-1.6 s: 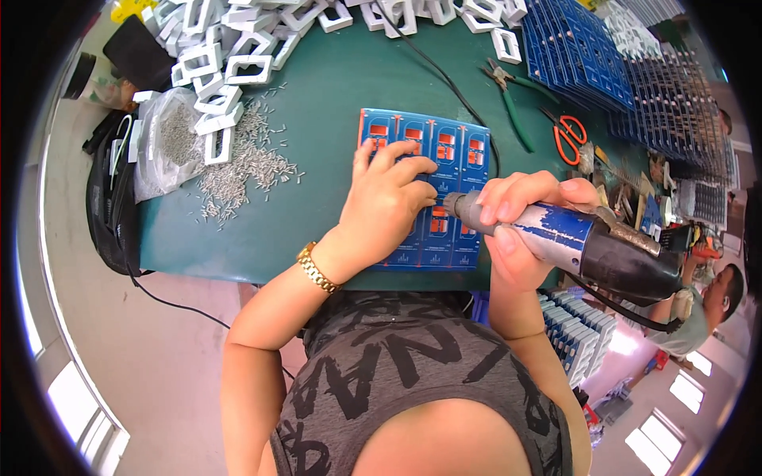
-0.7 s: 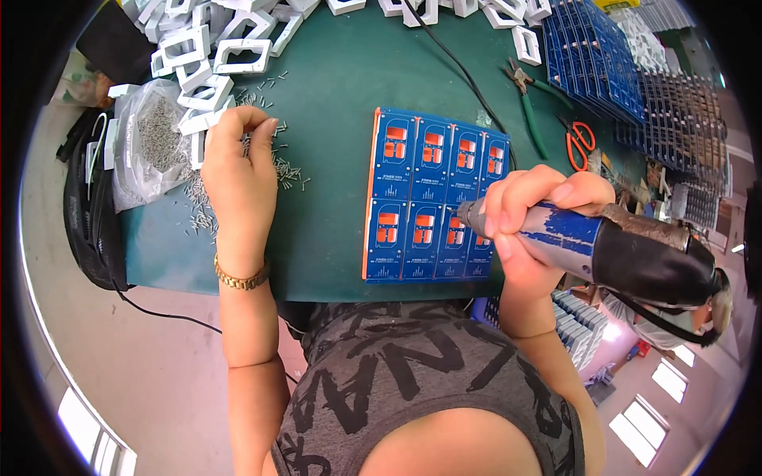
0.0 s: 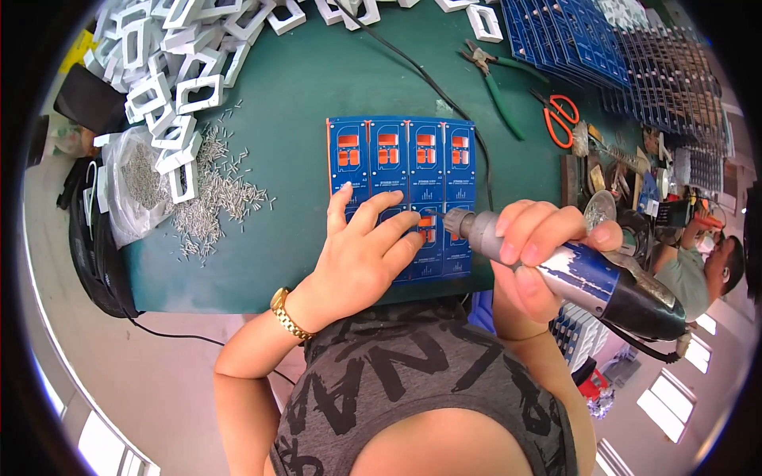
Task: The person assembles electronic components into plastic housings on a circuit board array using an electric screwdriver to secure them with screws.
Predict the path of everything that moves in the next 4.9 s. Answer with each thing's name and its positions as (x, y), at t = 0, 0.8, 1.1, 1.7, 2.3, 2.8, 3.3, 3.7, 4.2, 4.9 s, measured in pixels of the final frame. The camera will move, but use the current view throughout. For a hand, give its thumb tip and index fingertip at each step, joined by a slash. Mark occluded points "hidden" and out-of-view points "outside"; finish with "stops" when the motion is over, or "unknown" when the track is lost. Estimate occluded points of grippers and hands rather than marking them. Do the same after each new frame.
blue and black electric screwdriver: (569, 269) (557, 282) (539, 271) (598, 228) (604, 248) (605, 248) (597, 259) (588, 258) (573, 267) (563, 251)
left hand: (399, 248)/(410, 242) (400, 253)/(405, 242) (400, 259)/(411, 245) (420, 208)/(427, 200) (433, 209)/(442, 200) (428, 208)/(434, 199) (420, 209)/(427, 200) (422, 208)/(424, 202) (259, 135)/(248, 134) (254, 141)/(247, 138)
right hand: (521, 278)/(610, 232) (454, 259)/(537, 226) (431, 259)/(503, 213) (562, 229)/(621, 173) (551, 238)/(620, 199) (548, 233)/(614, 198) (540, 247)/(606, 215) (523, 255)/(593, 217) (491, 253)/(568, 212) (471, 251)/(544, 198)

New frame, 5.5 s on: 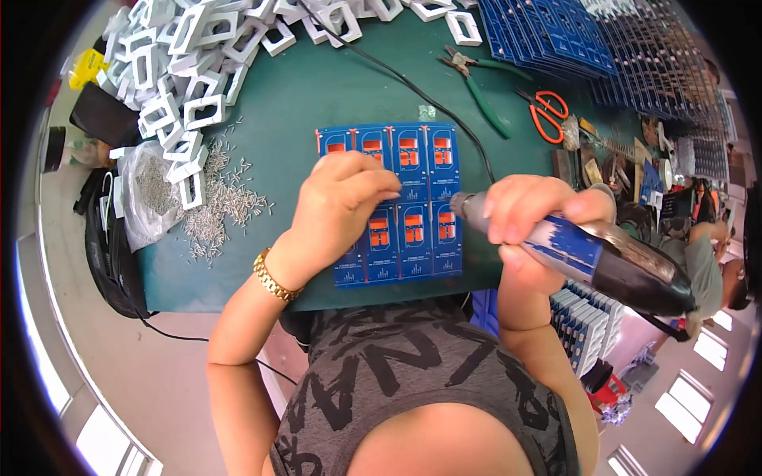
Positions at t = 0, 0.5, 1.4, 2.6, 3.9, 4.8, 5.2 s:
blue and black electric screwdriver: (571, 250) (594, 244) (599, 238) (576, 221) (576, 287) (574, 256) (554, 255)
left hand: (383, 193)/(390, 187) (444, 207)/(454, 199) (439, 212)/(447, 202) (242, 116)/(236, 116) (431, 204)/(431, 197) (428, 209)/(427, 198) (297, 139)/(293, 126)
right hand: (495, 256)/(561, 207) (530, 229)/(593, 197) (552, 242)/(602, 208) (500, 233)/(567, 178) (505, 265)/(568, 242) (500, 250)/(576, 206) (452, 259)/(541, 198)

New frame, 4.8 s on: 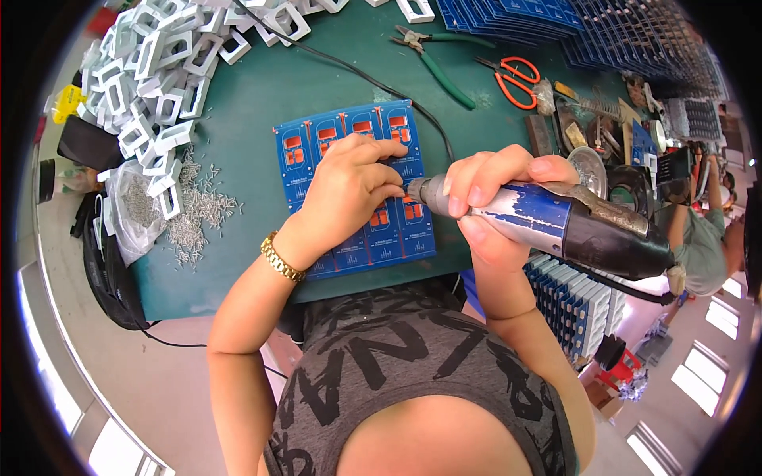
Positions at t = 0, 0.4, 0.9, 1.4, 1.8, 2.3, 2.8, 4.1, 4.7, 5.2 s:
blue and black electric screwdriver: (543, 219) (509, 218) (493, 203) (522, 170) (543, 223) (520, 248) (498, 276) (487, 288) (485, 278) (450, 304)
small silver screw: hidden hidden hidden hidden hidden (259, 206) hidden hidden (375, 240) hidden
left hand: (396, 192)/(393, 181) (258, 141)/(252, 129) (220, 138)/(213, 139) (225, 163)/(214, 156) (229, 222)/(226, 221) (246, 211)/(243, 205) (368, 243)/(363, 234) (365, 246)/(363, 239) (361, 243)/(362, 236) (258, 214)/(250, 201)
right hand: (458, 223)/(536, 162) (401, 237)/(481, 153) (409, 205)/(466, 144) (466, 189)/(525, 99) (521, 235)/(584, 161) (483, 260)/(550, 186) (435, 281)/(507, 236) (432, 285)/(499, 248) (447, 308)/(517, 239) (397, 315)/(446, 270)

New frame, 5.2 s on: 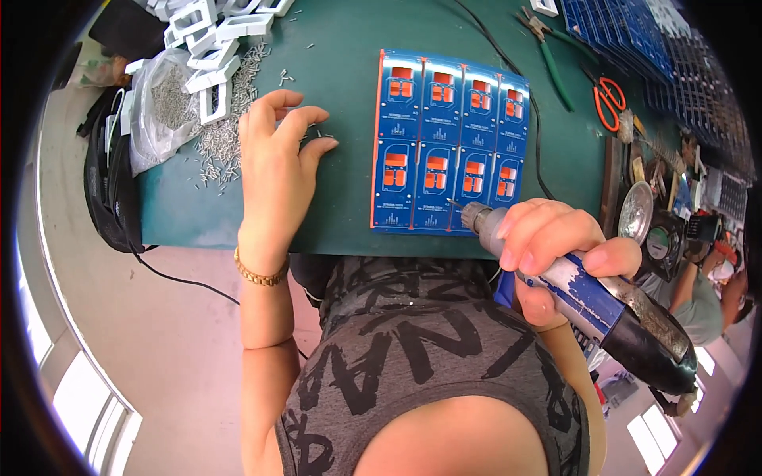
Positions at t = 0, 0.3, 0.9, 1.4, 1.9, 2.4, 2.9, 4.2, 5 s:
blue and black electric screwdriver: (581, 294) (574, 283) (595, 263) (571, 298) (583, 278) (563, 299) (526, 297) (575, 309) (576, 323)
small silver screw: (325, 136) (332, 141) (412, 193) (423, 199) (432, 204) (428, 205) hidden hidden hidden
left hand: (323, 141)/(321, 124) (319, 144)/(317, 125) (400, 187)/(398, 182) (420, 202)/(419, 192) (415, 205)/(412, 197) (411, 203)/(410, 196) (345, 143)/(341, 136) (411, 199)/(418, 193) (401, 199)/(409, 189)
right hand: (501, 295)/(599, 260) (492, 278)/(586, 247) (529, 286)/(614, 232) (494, 291)/(586, 261) (515, 297)/(609, 245) (481, 291)/(582, 244) (439, 292)/(520, 258) (500, 294)/(606, 275) (498, 307)/(599, 299)

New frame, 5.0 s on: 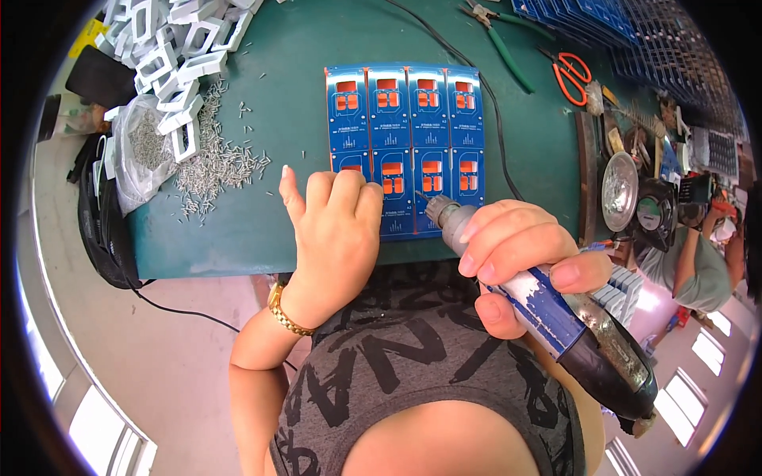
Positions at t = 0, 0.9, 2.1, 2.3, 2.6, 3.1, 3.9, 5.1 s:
blue and black electric screwdriver: (539, 309) (544, 322) (522, 280) (494, 288) (442, 302) (400, 316) (597, 214) (578, 262)
small silver screw: hidden hidden hidden hidden hidden (307, 138) (425, 195) (418, 202)
left hand: (365, 208)/(371, 197) (363, 207)/(372, 195) (369, 207)/(373, 201) (313, 160)/(306, 153) (321, 157)/(310, 154) (311, 145)/(298, 135) (411, 196)/(411, 192) (402, 199)/(406, 200)
right hand: (457, 302)/(557, 280) (467, 307)/(557, 294) (445, 288)/(530, 235) (422, 279)/(506, 226) (389, 290)/(434, 256) (366, 295)/(367, 273) (572, 203)/(621, 139) (498, 261)/(580, 214)

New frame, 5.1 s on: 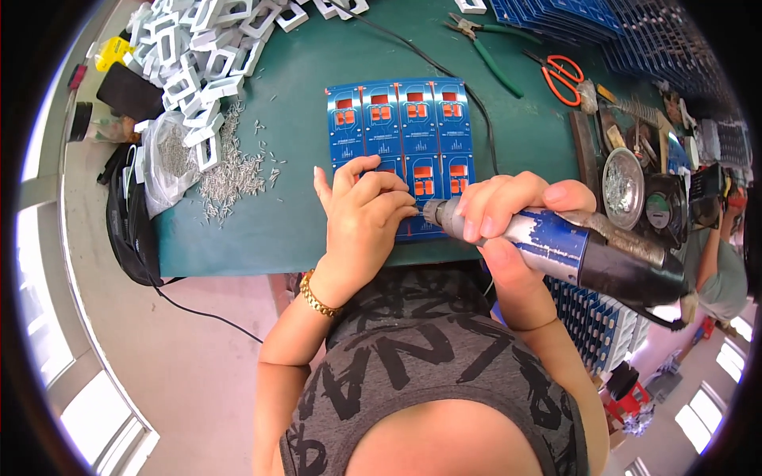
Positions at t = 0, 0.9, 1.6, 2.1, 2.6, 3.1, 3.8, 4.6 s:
blue and black electric screwdriver: (556, 244) (527, 295) (513, 295) (502, 244) (446, 243) (589, 223) (599, 213) (569, 245)
small silver screw: hidden hidden hidden (298, 160) (305, 169) (447, 205) (449, 208) hidden
left hand: (403, 207)/(406, 207) (285, 162)/(279, 157) (280, 161)/(276, 162) (289, 163)/(289, 157) (297, 167)/(289, 162) (431, 205)/(430, 198) (436, 205)/(429, 201) (412, 210)/(416, 201)
right hand: (477, 250)/(550, 193) (471, 299)/(554, 260) (460, 303)/(529, 262) (423, 240)/(488, 178) (395, 246)/(414, 178) (551, 246)/(613, 165) (578, 221)/(611, 151) (505, 248)/(589, 188)

